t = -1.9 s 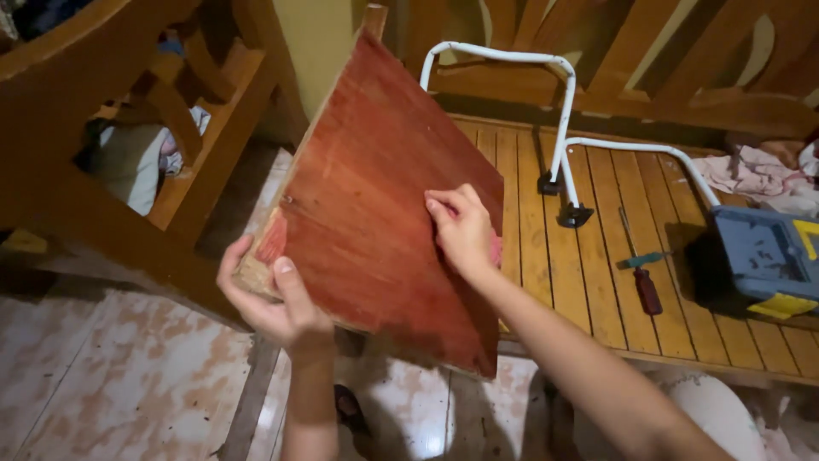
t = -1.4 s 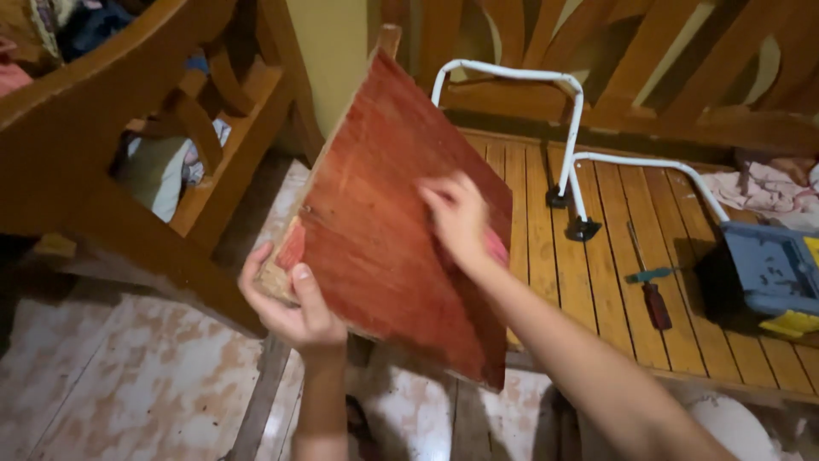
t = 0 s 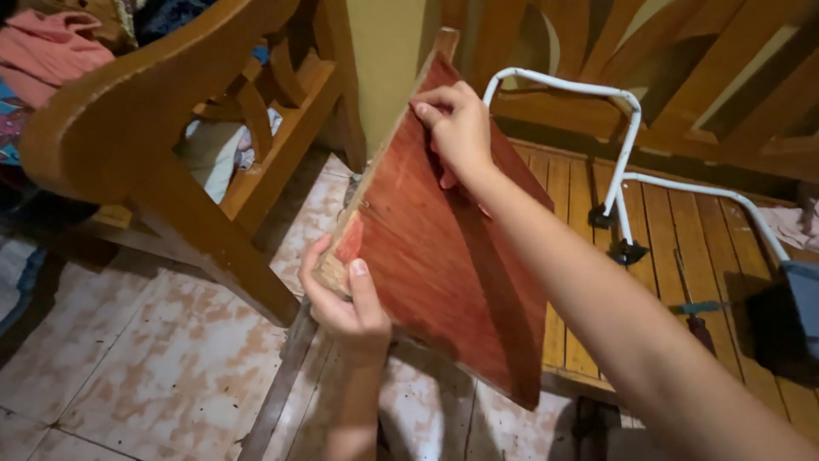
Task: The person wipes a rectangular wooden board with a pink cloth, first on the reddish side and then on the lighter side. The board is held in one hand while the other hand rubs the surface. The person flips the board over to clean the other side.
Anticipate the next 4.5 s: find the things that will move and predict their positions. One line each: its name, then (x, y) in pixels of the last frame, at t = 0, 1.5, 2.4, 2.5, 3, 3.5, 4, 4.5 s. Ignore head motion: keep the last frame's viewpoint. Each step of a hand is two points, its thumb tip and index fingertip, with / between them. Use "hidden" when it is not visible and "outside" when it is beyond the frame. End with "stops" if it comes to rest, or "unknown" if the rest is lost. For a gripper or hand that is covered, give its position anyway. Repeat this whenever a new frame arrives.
pink cloth: (450, 173) (581, 280) (589, 283) (592, 287) (591, 270) (591, 267) (583, 272) (566, 249)
left hand: (354, 263)/(324, 237) (354, 268)/(322, 243) (352, 273)/(320, 246) (352, 271)/(319, 244) (349, 271)/(314, 246) stops
right hand: (422, 110)/(420, 105) (537, 239)/(537, 235) (547, 245)/(547, 242) (546, 256)/(542, 251) (557, 219)/(555, 218) (552, 218)/(548, 215) (531, 229)/(531, 222) (517, 213)/(518, 207)

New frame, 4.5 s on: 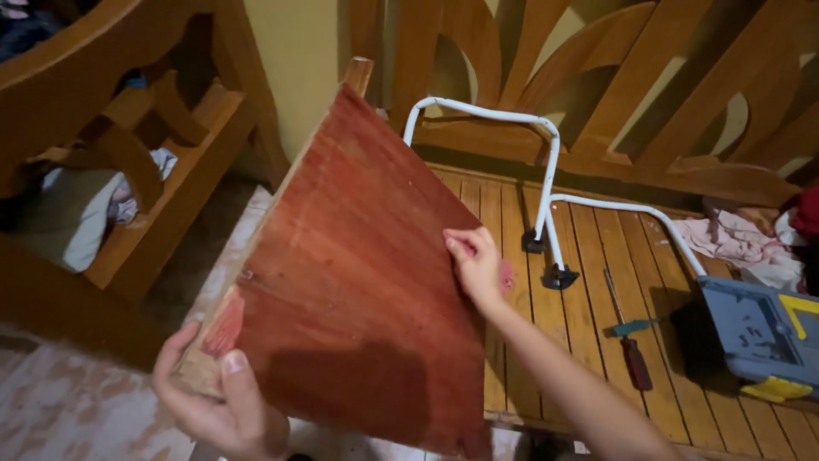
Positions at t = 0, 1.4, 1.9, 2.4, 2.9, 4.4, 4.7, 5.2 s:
rectangular wooden board: (356, 289) (353, 280) (361, 285) (369, 294) (362, 287) (499, 313) (555, 398) (503, 441)
pink cloth: (503, 275) (452, 215) (414, 173) (404, 229) (443, 184) (589, 417) (642, 451) (665, 397)
left hand: (231, 354)/(187, 331) (257, 352)/(207, 328) (262, 352)/(212, 330) (257, 356)/(207, 339) (251, 358)/(204, 342) outside (436, 320)/(467, 132) outside/(366, 374)
right hand: (452, 242)/(452, 236) (393, 180)/(395, 175) (368, 108)/(372, 110) (310, 204)/(304, 190) (389, 128)/(389, 124) (546, 434)/(582, 380) outside/(617, 398) (633, 385)/(642, 335)

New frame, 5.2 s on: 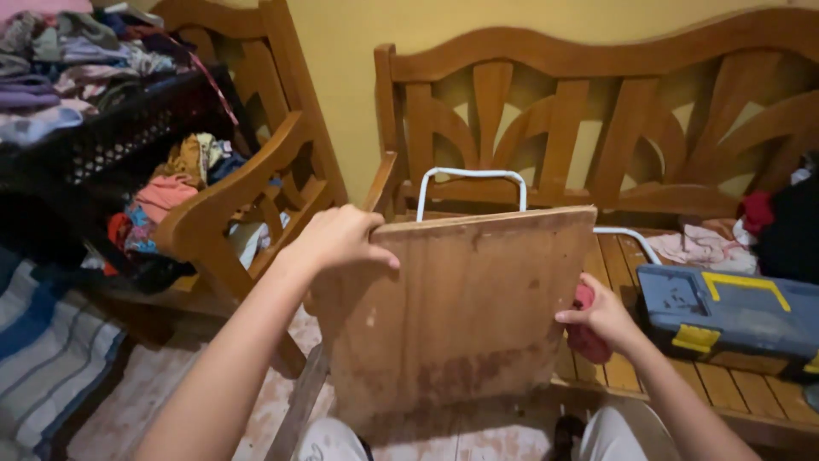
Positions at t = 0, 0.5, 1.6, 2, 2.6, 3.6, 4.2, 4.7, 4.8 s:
rectangular wooden board: (450, 314) (463, 285) (442, 276) (441, 274) (456, 263) (396, 289) (391, 315) (369, 281) (372, 282)
pink cloth: (585, 327) (587, 298) (471, 250) (469, 246) (518, 210) (485, 319) (466, 299) (433, 250) (398, 223)
left hand: (397, 271)/(371, 240) (417, 252)/(390, 226) (416, 215)/(402, 225) (419, 218)/(403, 229) (419, 223)/(402, 237) (323, 257)/(316, 276) (300, 315)/(265, 301) (321, 315)/(305, 296) (323, 315)/(309, 297)
right hand: (561, 318)/(567, 287) (560, 276)/(568, 254) (455, 221)/(459, 221) (451, 214)/(455, 213) (523, 167)/(529, 166) (447, 299)/(450, 293) (458, 309)/(458, 292) (413, 249)/(413, 236) (374, 222)/(372, 211)

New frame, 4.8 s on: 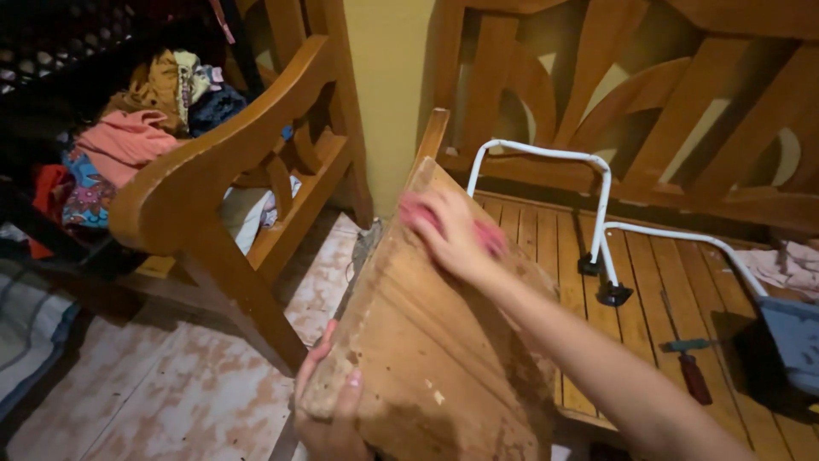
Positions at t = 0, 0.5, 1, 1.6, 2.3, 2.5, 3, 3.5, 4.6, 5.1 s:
rectangular wooden board: (429, 327) (435, 325) (442, 330) (443, 326) (444, 322) (440, 321) (438, 320) (441, 322) (447, 325) (444, 330)
pink cloth: (454, 227) (556, 311) (445, 257) (432, 276) (450, 372) (417, 337) (528, 449) (444, 361) (414, 305) (436, 271)
left hand: (354, 378)/(331, 346) (357, 374)/(326, 349) (370, 357)/(342, 335) (366, 339)/(345, 320) (348, 344)/(347, 321) (345, 345)/(344, 321) (339, 343)/(345, 316) (339, 347)/(345, 319) (350, 346)/(350, 322) (349, 348)/(349, 325)
right hand: (420, 222)/(417, 204) (539, 292)/(546, 283) (419, 265)/(424, 248) (397, 282)/(403, 259) (419, 402)/(416, 370) (384, 364)/(379, 333) (493, 451)/(496, 425) (415, 404)/(410, 382) (395, 274)/(389, 267) (420, 234)/(424, 223)

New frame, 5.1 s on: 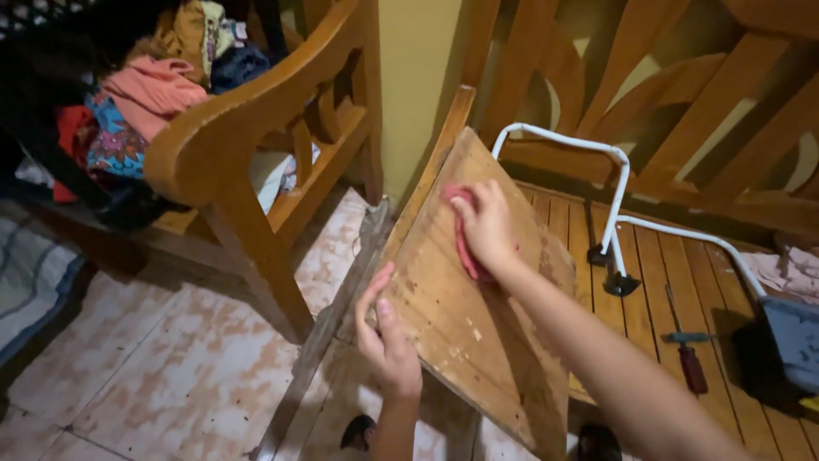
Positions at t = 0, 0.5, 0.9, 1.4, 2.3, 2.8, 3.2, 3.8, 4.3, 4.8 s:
rectangular wooden board: (480, 292) (481, 291) (482, 291) (487, 282) (487, 271) (485, 281) (491, 271) (488, 277) (495, 277) (487, 272)
pink cloth: (468, 237) (462, 237) (447, 284) (568, 417) (593, 348) (492, 272) (449, 235) (564, 315) (506, 240) (549, 276)
right hand: (453, 200)/(457, 190) (446, 221)/(456, 213) (432, 259)/(434, 249) (558, 403)/(557, 386) (552, 313)/(552, 303) (510, 210)/(497, 194) (443, 219)/(433, 200) (568, 302)/(566, 296) (501, 210)/(484, 203) (551, 252)/(550, 236)

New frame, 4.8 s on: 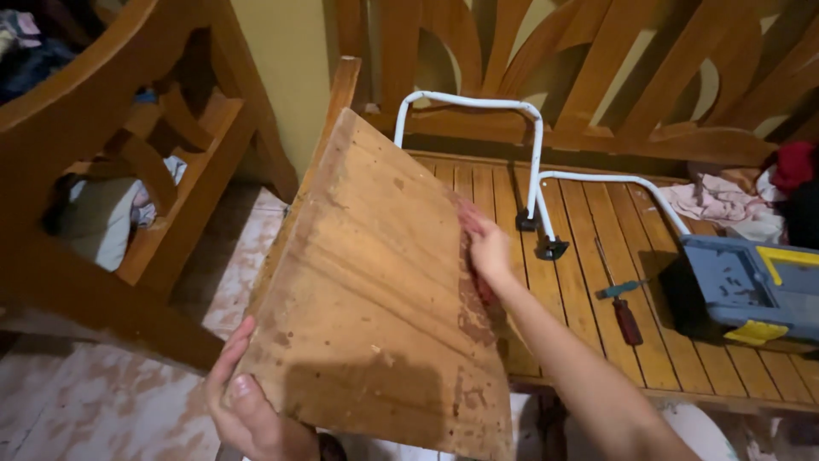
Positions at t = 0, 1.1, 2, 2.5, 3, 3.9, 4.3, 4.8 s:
rectangular wooden board: (377, 297) (369, 303) (368, 297) (359, 308) (360, 305) (353, 303) stops
pink cloth: (477, 256) (403, 207) (349, 256) (328, 340) (328, 335) (375, 376) (381, 383) (363, 379)
left hand: (245, 379)/(241, 344) (252, 380)/(257, 344) (270, 356)/(258, 325) (247, 366)/(253, 323) (252, 363)/(259, 325) stops
right hand: (475, 231)/(471, 215) (386, 146)/(388, 145) (331, 263)/(306, 241) (303, 351)/(293, 330) (326, 365)/(315, 352) (348, 393)/(350, 375) (353, 396)/(353, 372) (344, 395)/(334, 379)

